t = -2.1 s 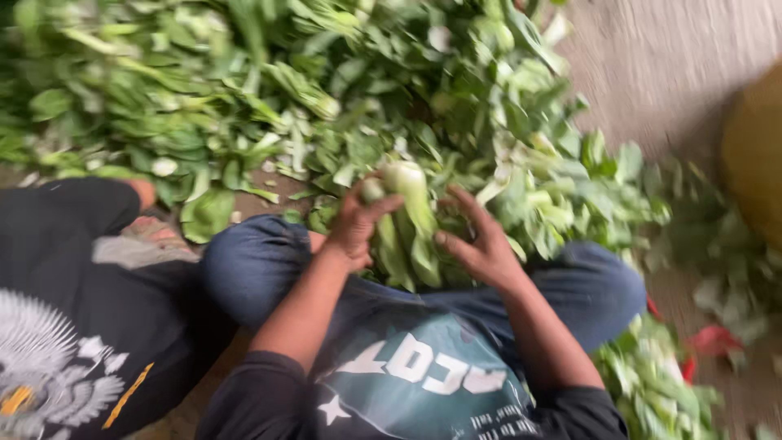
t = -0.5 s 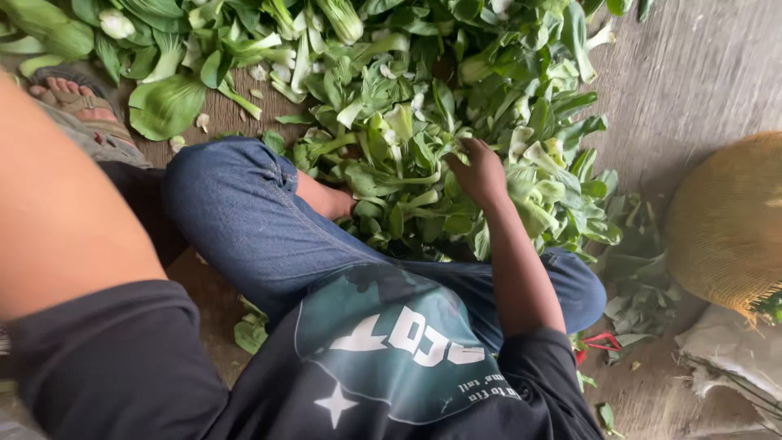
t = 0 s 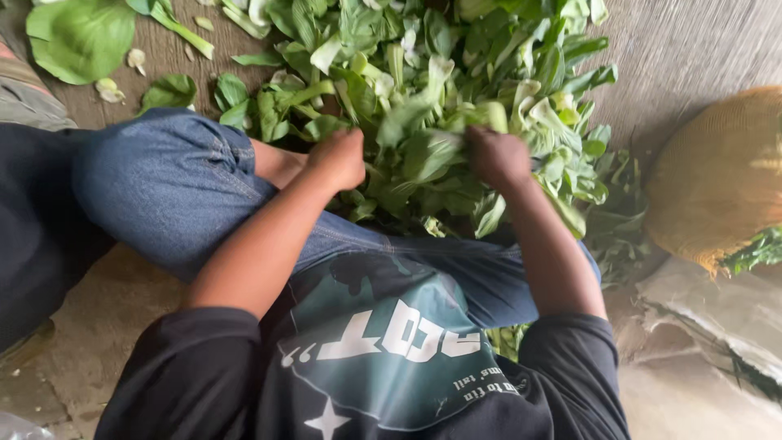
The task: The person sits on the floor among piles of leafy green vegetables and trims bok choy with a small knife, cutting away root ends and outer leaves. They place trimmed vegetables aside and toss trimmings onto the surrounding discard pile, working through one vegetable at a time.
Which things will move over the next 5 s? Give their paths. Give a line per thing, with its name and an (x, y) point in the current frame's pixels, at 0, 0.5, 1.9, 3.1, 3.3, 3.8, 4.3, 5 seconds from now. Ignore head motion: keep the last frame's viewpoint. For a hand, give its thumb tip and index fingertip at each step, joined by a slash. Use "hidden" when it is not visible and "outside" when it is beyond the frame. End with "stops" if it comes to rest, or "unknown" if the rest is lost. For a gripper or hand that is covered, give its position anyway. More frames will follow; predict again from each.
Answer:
small knife: (447, 138) hidden hidden (471, 206) (446, 212) (453, 201) (447, 205) (461, 198)
long-leaved bok choy: hidden hidden (448, 145) (398, 158) (424, 182) (447, 207) (452, 214) (436, 194)
left hand: (350, 160)/(348, 138) (353, 183)/(354, 177) unknown
right hand: (469, 148)/(469, 140) (498, 174)/(512, 157) (453, 157)/(470, 132) (475, 211)/(481, 178) (457, 220)/(470, 180) (456, 210)/(473, 174) (449, 217)/(466, 181) (441, 200)/(470, 142)

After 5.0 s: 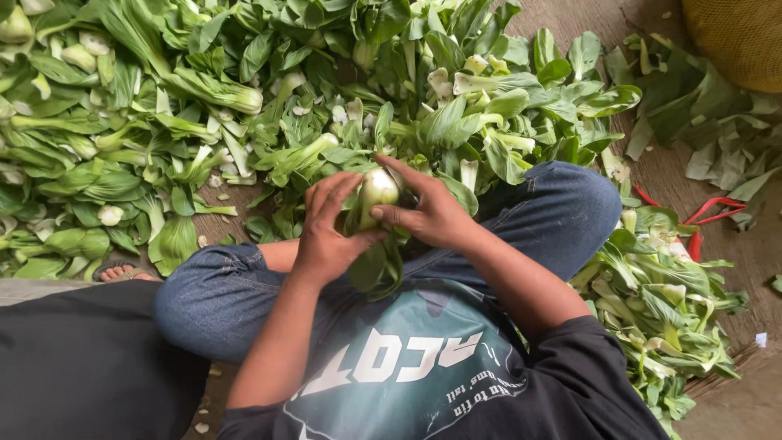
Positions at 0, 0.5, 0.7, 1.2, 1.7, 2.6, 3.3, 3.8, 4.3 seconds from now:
small knife: (399, 204) (394, 194) (396, 188) (402, 197) (433, 144) (400, 146) (460, 191) (404, 221) (426, 207)
long-leaved bok choy: (376, 214) (373, 218) (359, 232) (354, 238) (371, 223) hidden hidden hidden hidden
small bok choy: hidden hidden hidden hidden hidden hidden (395, 188) (382, 226) (379, 221)
left hand: (381, 232)/(357, 179) (381, 230)/(361, 174) (369, 228)/(363, 179) (355, 225)/(371, 195) (365, 209)/(372, 181) unknown
right hand: (377, 217)/(378, 158) (375, 222)/(368, 158) (399, 210)/(377, 171) (422, 192)/(401, 155) (426, 158)/(427, 148) (410, 161)/(411, 123) (423, 217)/(417, 190) (421, 220)/(396, 193) (420, 217)/(408, 186)

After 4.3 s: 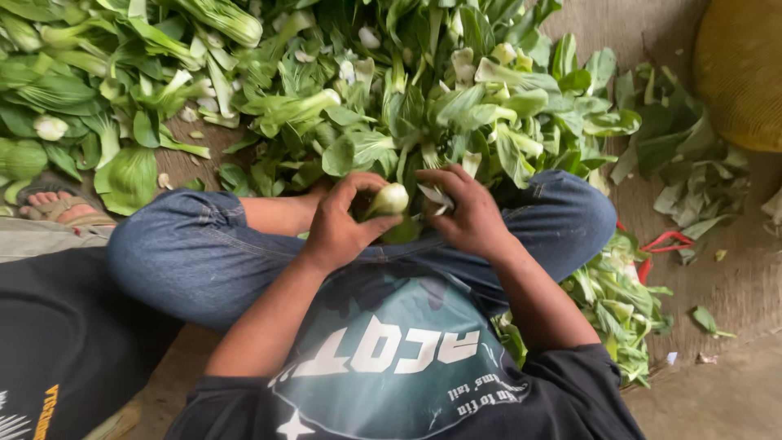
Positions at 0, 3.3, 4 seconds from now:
small knife: (436, 198) (398, 156) (499, 117)
left hand: (400, 220)/(384, 189) (193, 74)/(166, 42) (340, 125)/(338, 112)
right hand: (427, 207)/(422, 173) (413, 168)/(409, 130) (501, 139)/(493, 120)

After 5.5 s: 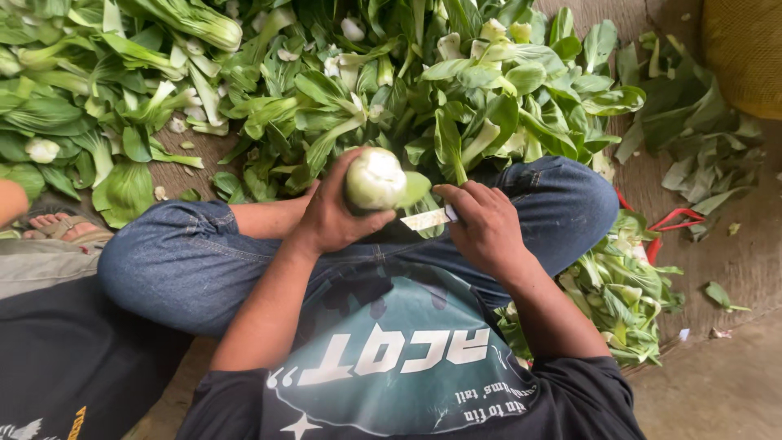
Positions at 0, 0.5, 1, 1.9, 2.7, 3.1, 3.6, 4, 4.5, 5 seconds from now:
small knife: (433, 219) (410, 228) (412, 239) hidden (415, 191) (399, 205) (419, 194) (410, 210) (417, 216) (447, 199)
large thick bok choy: (375, 182) (378, 223) (389, 238) (375, 201) (365, 176) (379, 200) (385, 214) (381, 213) (383, 228) (380, 221)
left hand: (389, 219)/(370, 155) (354, 250)/(379, 191) (376, 275)/(393, 211) (352, 227)/(371, 167) (345, 200)/(347, 139) (359, 233)/(363, 165) (359, 220)/(369, 181) (366, 236)/(373, 179) (362, 257)/(381, 199) (358, 249)/(377, 188)
right hand: (454, 220)/(441, 189) (427, 231)/(418, 205) (424, 241)/(417, 215) (404, 227)/(402, 173) (422, 198)/(422, 172) (416, 213)/(412, 178) (420, 195)/(421, 177) (422, 215)/(416, 190) (429, 220)/(430, 208) (452, 204)/(446, 182)

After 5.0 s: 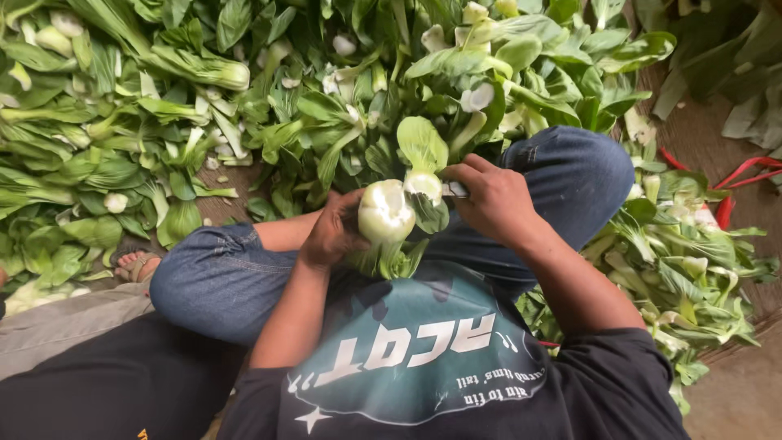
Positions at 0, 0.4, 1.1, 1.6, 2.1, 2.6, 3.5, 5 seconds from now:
small knife: (450, 188) (462, 158) (490, 88) (388, 85) (423, 121) hidden hidden (408, 172)
large thick bok choy: (386, 220) (386, 173) (456, 110) (211, 113) hidden hidden hidden hidden
medium bok choy: hidden hidden hidden hidden (276, 137) (303, 126) (320, 162) (336, 197)
left hand: (366, 249)/(380, 188) (381, 185)/(367, 142) (394, 17)/outside (172, 115)/(186, 101) (227, 97)/(199, 78) (322, 138)/(301, 100) (341, 191)/(316, 152) (365, 202)/(333, 177)
right hand: (456, 192)/(446, 171) (400, 200)/(401, 162) (460, 120)/(459, 113) (381, 111)/(377, 90) (416, 137)/(418, 110) (431, 152)/(411, 143) (361, 176)/(352, 139) (396, 186)/(388, 152)

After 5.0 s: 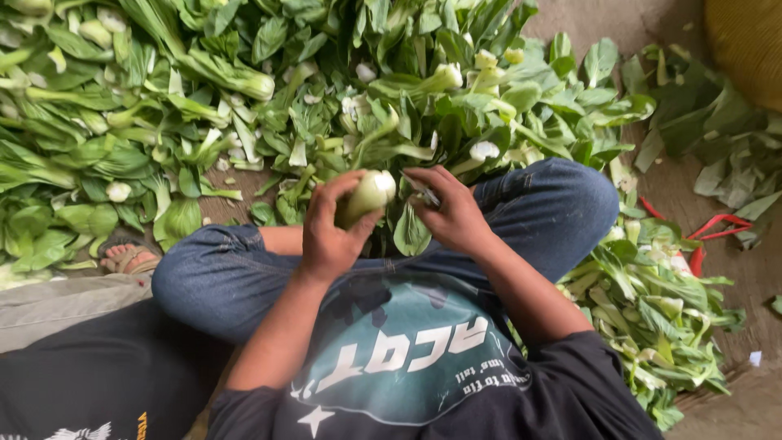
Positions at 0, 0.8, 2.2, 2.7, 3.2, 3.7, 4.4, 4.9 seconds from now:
small knife: (423, 191) hidden (380, 97) hidden hidden hidden (365, 143) (435, 66)
medium bok choy: (364, 199) (306, 185) (226, 204) (247, 200) (269, 188) (268, 189) (278, 186) (281, 185)
left hand: (384, 212)/(358, 183) (284, 150)/(323, 148) (240, 195)/(214, 180) (261, 193)/(231, 181) (287, 190)/(262, 176) (288, 191)/(260, 176) (302, 186)/(270, 173) (309, 187)/(273, 165)
right hand: (409, 203)/(406, 170) (441, 117)/(448, 69) (374, 108)/(371, 93) (373, 165)/(350, 139) (460, 211)/(442, 204) (400, 174)/(401, 160) (379, 131)/(373, 125) (416, 117)/(415, 109)

